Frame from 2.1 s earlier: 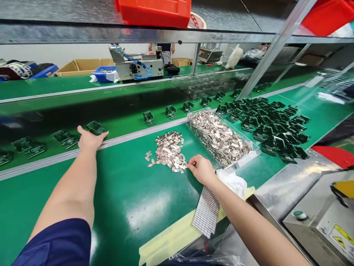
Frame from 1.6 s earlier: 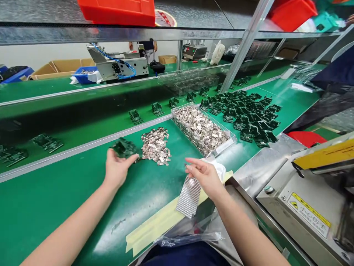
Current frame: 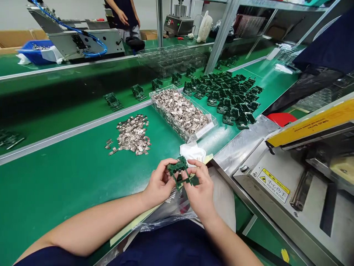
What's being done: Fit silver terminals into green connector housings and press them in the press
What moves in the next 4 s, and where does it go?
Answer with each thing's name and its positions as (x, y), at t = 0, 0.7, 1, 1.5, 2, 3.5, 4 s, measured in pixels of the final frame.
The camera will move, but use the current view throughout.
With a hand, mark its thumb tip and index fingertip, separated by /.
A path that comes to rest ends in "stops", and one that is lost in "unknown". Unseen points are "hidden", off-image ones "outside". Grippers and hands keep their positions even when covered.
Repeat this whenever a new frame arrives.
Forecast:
green connector housing: (180, 171) (179, 175) (180, 181) (176, 167) (177, 168) (182, 173) (187, 178)
left hand: (178, 175)/(177, 163) (180, 179)/(178, 166) (182, 184)/(180, 171) (180, 171)/(175, 159) (181, 170)/(176, 160) (179, 177)/(180, 164) (182, 181)/(183, 167)
right hand: (184, 173)/(184, 175) (182, 175)/(186, 177) (183, 180)/(191, 182) (173, 198)/(172, 207) (170, 201)/(171, 210) (186, 175)/(182, 179) (190, 177)/(193, 180)

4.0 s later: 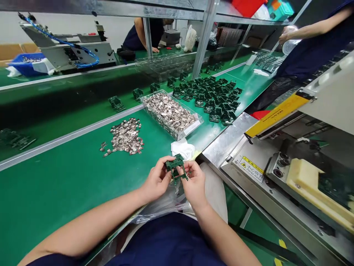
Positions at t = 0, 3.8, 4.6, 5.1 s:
green connector housing: (17, 140) (15, 125) (150, 152) (169, 161)
left hand: (173, 171)/(174, 160) (55, 135)/(21, 132) (163, 164)/(153, 152) (172, 172)/(165, 156)
right hand: (179, 166)/(182, 169) (142, 142)/(141, 143) (179, 158)/(183, 157) (180, 167)/(179, 168)

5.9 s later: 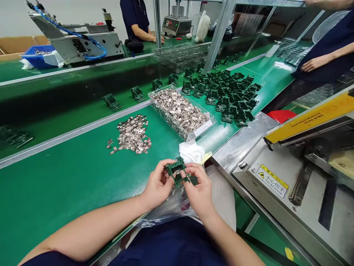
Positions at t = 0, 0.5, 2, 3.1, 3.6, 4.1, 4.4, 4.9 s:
green connector housing: (178, 171) (178, 172) (172, 164) (174, 166) (178, 168) (185, 175) (208, 183) hidden
left hand: (176, 175)/(175, 163) (177, 175)/(176, 164) (175, 165)/(168, 156) (173, 170)/(171, 158) (173, 174)/(174, 162) (184, 182)/(184, 166) (203, 186)/(204, 172) outside
right hand: (183, 173)/(182, 174) (182, 173)/(185, 174) (170, 195)/(170, 205) (186, 176)/(183, 178) (178, 169)/(181, 178) (186, 176)/(195, 176) (215, 198)/(221, 178) unknown

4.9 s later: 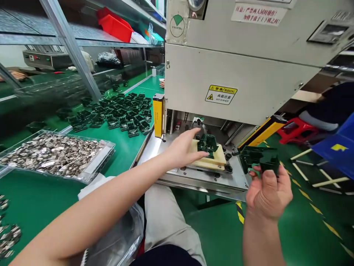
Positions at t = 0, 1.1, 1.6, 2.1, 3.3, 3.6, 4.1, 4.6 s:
green connector housing: (207, 144) (149, 186) (47, 196) outside outside stops
left hand: (206, 155)/(201, 131) (146, 196)/(155, 172) (46, 212)/(60, 176) outside outside outside outside/(20, 252) outside/(30, 250)

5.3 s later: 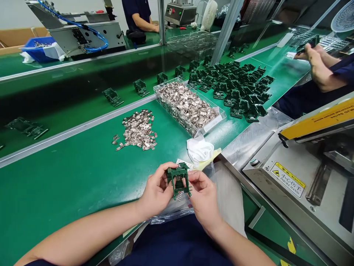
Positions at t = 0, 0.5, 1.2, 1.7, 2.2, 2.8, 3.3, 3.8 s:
green connector housing: (179, 180) (198, 194) (192, 165) (183, 163) (182, 165) (187, 170) (222, 190) outside
left hand: (178, 180)/(177, 168) (192, 190)/(188, 174) (188, 165)/(180, 154) (184, 165)/(179, 154) (182, 169)/(180, 157) (182, 174)/(183, 160) (203, 184)/(207, 169) outside
right hand: (181, 179)/(187, 183) (196, 189)/(198, 191) (180, 196)/(179, 204) (191, 190)/(190, 195) (190, 174)/(190, 177) (190, 169)/(189, 174) (216, 201)/(226, 175) unknown

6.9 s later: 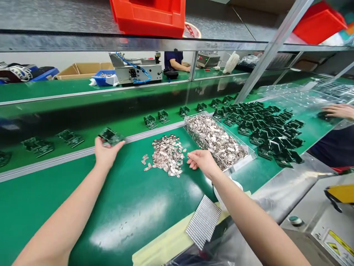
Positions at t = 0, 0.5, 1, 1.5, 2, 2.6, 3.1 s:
green connector housing: (111, 137) (187, 172) (196, 185) (201, 194) (203, 196) (206, 199) (206, 201)
left hand: (125, 142)/(110, 137) (200, 182)/(184, 170) (203, 198)/(190, 178) (205, 205)/(199, 186) (204, 202)/(200, 188) (207, 206)/(201, 190) (206, 208)/(202, 192)
right hand: (183, 153)/(187, 158) (198, 194)/(191, 194) (216, 200)/(214, 202) (210, 199)/(207, 198) (209, 198)/(207, 200) (211, 204)/(210, 202) (211, 204)/(210, 206)

